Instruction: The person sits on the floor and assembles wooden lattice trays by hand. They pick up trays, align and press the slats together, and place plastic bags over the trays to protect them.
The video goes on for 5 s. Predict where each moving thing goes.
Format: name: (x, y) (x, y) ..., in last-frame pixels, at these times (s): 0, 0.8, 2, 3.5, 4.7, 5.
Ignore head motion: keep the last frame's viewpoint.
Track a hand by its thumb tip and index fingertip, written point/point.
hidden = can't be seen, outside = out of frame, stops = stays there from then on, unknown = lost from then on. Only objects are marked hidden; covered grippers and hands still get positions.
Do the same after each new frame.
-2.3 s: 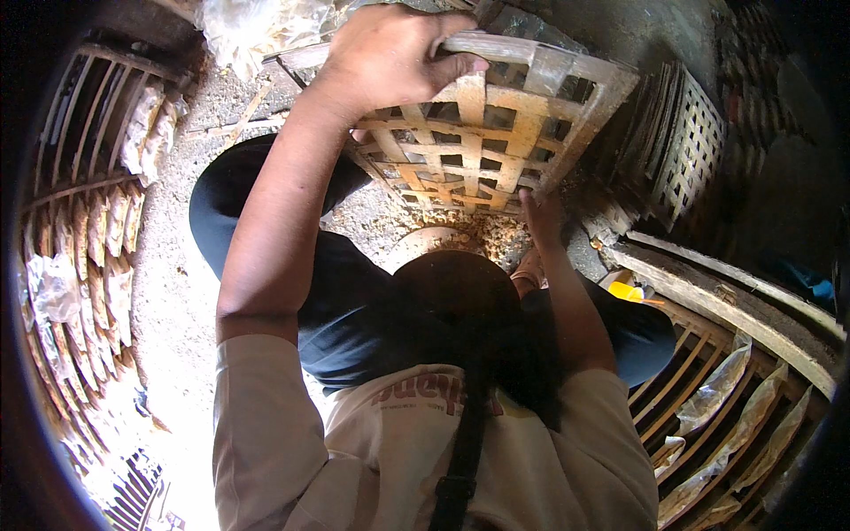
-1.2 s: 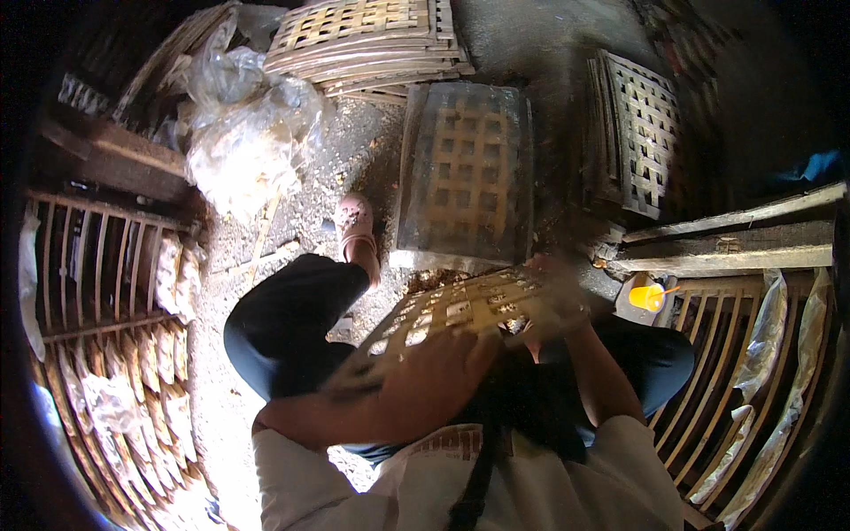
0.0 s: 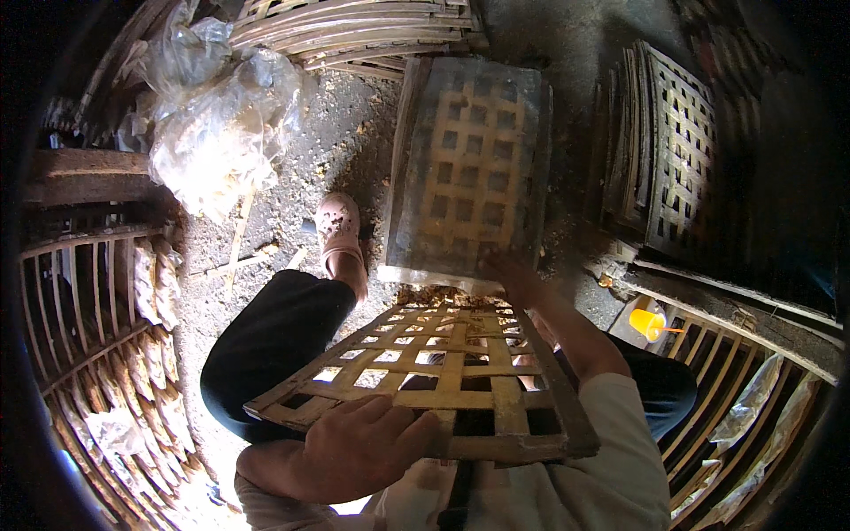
woven bamboo lattice tray: (445, 358) (401, 356) (470, 167) (474, 159) stops
translucent plastic sheet: (223, 139) (223, 139) (223, 139) (216, 138) (149, 363) hidden
left hand: (421, 440)/(420, 431) (391, 431)/(392, 417) (281, 259)/(281, 226) (271, 160)/(262, 152) (240, 99)/(297, 56) (480, 374)/(562, 384)
right hand: (491, 292)/(481, 265) (417, 279)/(404, 253) (555, 219)/(548, 216) (585, 267)/(584, 265) (503, 231)/(524, 153) (487, 342)/(494, 255)

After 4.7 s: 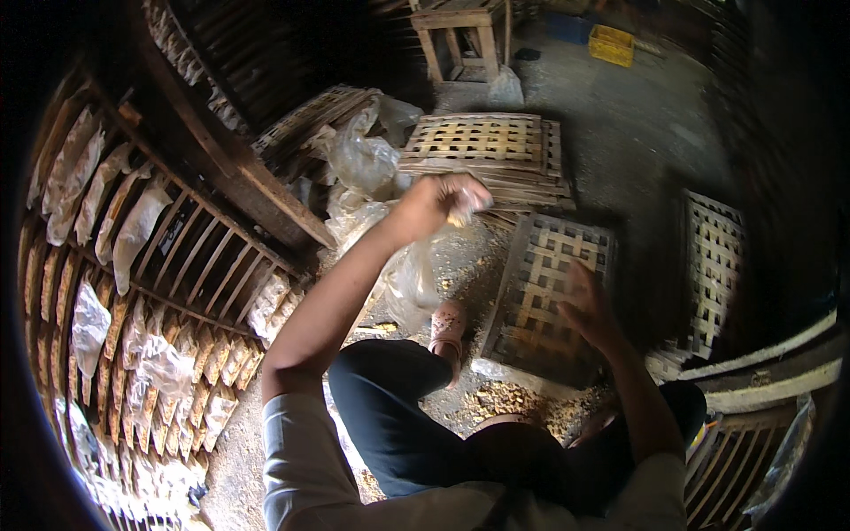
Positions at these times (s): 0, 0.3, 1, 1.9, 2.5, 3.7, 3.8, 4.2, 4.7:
translucent plastic sheet: (418, 259) (541, 351) (573, 380) (564, 358) (568, 402) (595, 372) (596, 369) (610, 363) (622, 364)
left hand: (458, 206)/(487, 198) (536, 321)/(571, 325) (518, 347)/(532, 328) (529, 327)/(547, 333) (570, 375)/(573, 376) (559, 377)/(564, 350) (576, 372)/(576, 355) (544, 379)/(549, 360) (549, 376)/(555, 354)
right hand: (559, 304)/(574, 264) (542, 339)/(548, 288) (594, 330)/(599, 324) (557, 396)/(576, 375) (579, 357)/(585, 347) (638, 336)/(640, 327) (629, 339)/(631, 331) (666, 327)/(664, 324) (693, 327)/(692, 323)

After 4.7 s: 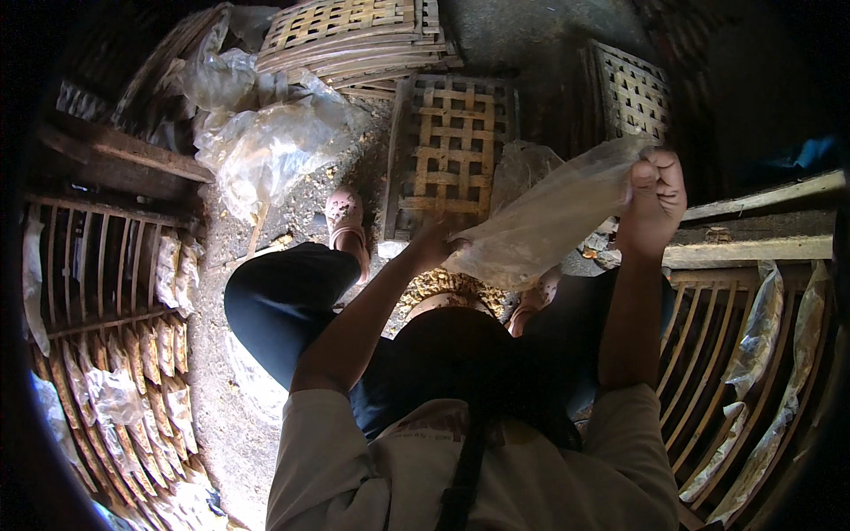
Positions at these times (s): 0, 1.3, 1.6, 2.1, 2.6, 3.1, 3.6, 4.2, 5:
translucent plastic sheet: (551, 215) (578, 223) (571, 224) (507, 248) (445, 250) (413, 211) (485, 249) (479, 253) (440, 214)
left hand: (465, 244)/(466, 218) (492, 275)/(489, 251) (449, 295)/(451, 270) (486, 238)/(483, 210) (434, 240)/(441, 212) (315, 173)/(280, 143) (442, 201)/(439, 193) (466, 210)/(480, 189) (388, 163)/(397, 155)
right hand: (640, 163)/(636, 159) (698, 169)/(685, 160) (700, 166)/(684, 154) (524, 208)/(534, 168) (491, 224)/(490, 188) (516, 182)/(516, 177) (498, 220)/(503, 201) (466, 232)/(471, 192) (474, 219)/(477, 197)

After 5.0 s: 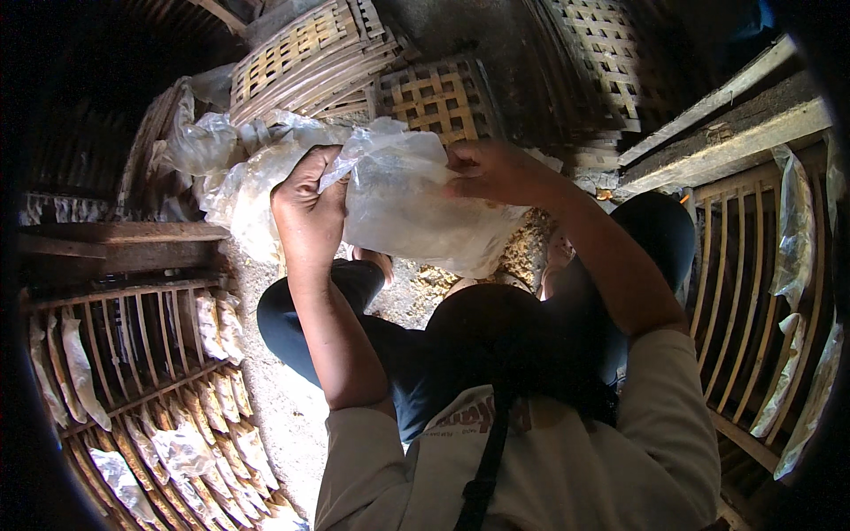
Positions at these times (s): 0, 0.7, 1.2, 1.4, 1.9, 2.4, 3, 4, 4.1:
translucent plastic sheet: (412, 199) (389, 189) (371, 186) (376, 192) (399, 205) (370, 201) (432, 228) (451, 224) (452, 226)
left hand: (343, 170)/(348, 160) (308, 172)/(308, 160) (278, 173)/(270, 160) (289, 170)/(283, 159) (340, 182)/(342, 175) (285, 173)/(287, 183) (419, 202)/(416, 190) (437, 205)/(432, 182) (437, 205)/(432, 181)
right hand: (450, 193)/(450, 172) (466, 212)/(469, 185) (491, 224)/(499, 199) (461, 218)/(472, 192) (430, 212)/(433, 187) (432, 208)/(429, 183) (475, 212)/(470, 195) (484, 170)/(460, 149) (482, 174)/(456, 153)

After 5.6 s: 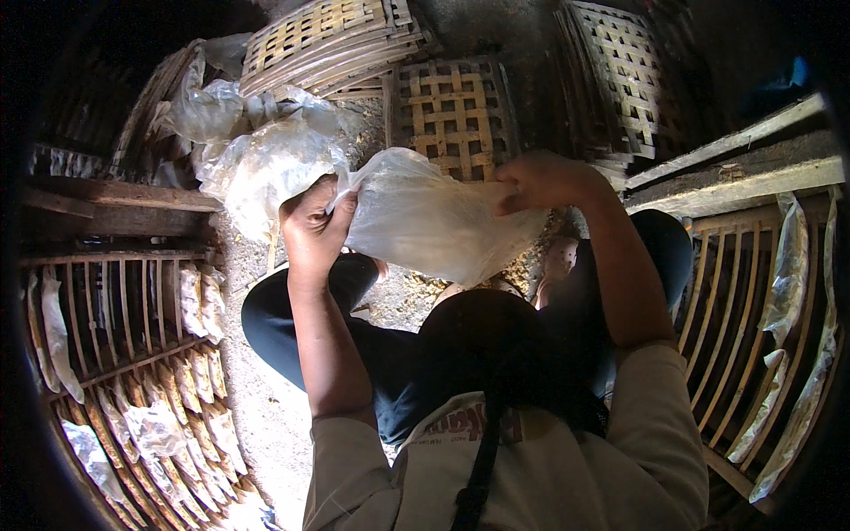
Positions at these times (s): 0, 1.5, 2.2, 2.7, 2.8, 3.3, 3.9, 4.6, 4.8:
translucent plastic sheet: (432, 219) (420, 145) (433, 72) (435, 102) (437, 107) (439, 115) (448, 124) (454, 113) (468, 107)
left hand: (353, 187)/(354, 185) (358, 111)/(342, 112) (374, 138)/(363, 123) (403, 213)/(390, 179) (403, 218)/(391, 183) (384, 224)/(391, 209) (445, 232)/(448, 209) (434, 236)/(439, 226) (438, 232)/(443, 224)
right hand: (500, 206)/(504, 195) (508, 92)/(499, 101) (522, 125)/(518, 104) (514, 197)/(506, 175) (517, 205)/(508, 183) (527, 207)/(526, 192) (518, 207)/(523, 210) (598, 141)/(614, 141) (614, 144)/(624, 134)

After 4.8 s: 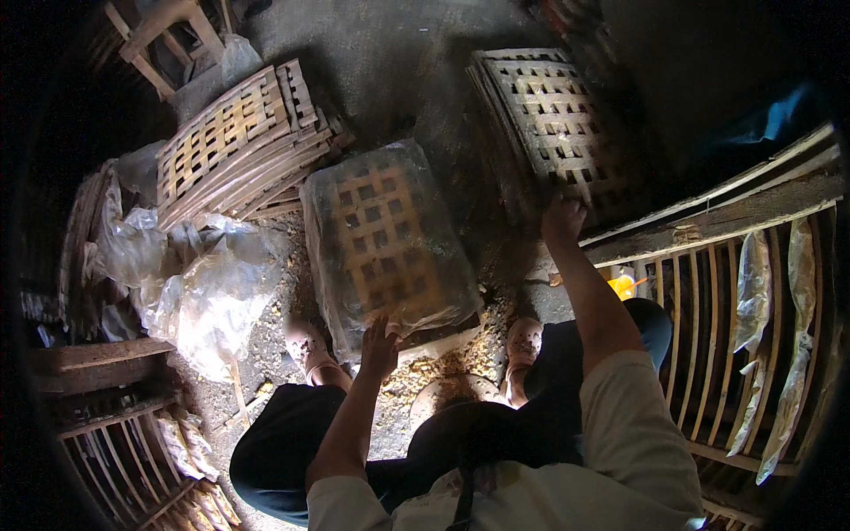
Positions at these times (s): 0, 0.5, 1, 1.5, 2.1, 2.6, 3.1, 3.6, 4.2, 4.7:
woven bamboo lattice tray: (560, 129) (563, 67) (521, 130) (448, 102) (332, 252) (444, 268) (414, 296) (453, 301) (440, 306) (430, 303)
left hand: (392, 346)/(395, 337) (422, 251)/(426, 240) (483, 104)/(461, 100) (429, 146)/(406, 110) (382, 431)/(350, 403) (395, 433)/(376, 419) (391, 447)/(362, 421) (419, 451)/(394, 423) (401, 457)/(372, 429) (399, 450)/(369, 426)
right hand: (548, 207)/(557, 192) (579, 135)/(598, 122) (519, 206)/(532, 189) (487, 237)/(488, 201) (395, 379)/(408, 330) (433, 378)/(437, 357) (441, 390)/(443, 374) (474, 378)/(473, 375) (475, 395)/(466, 376) (475, 413)/(470, 385)

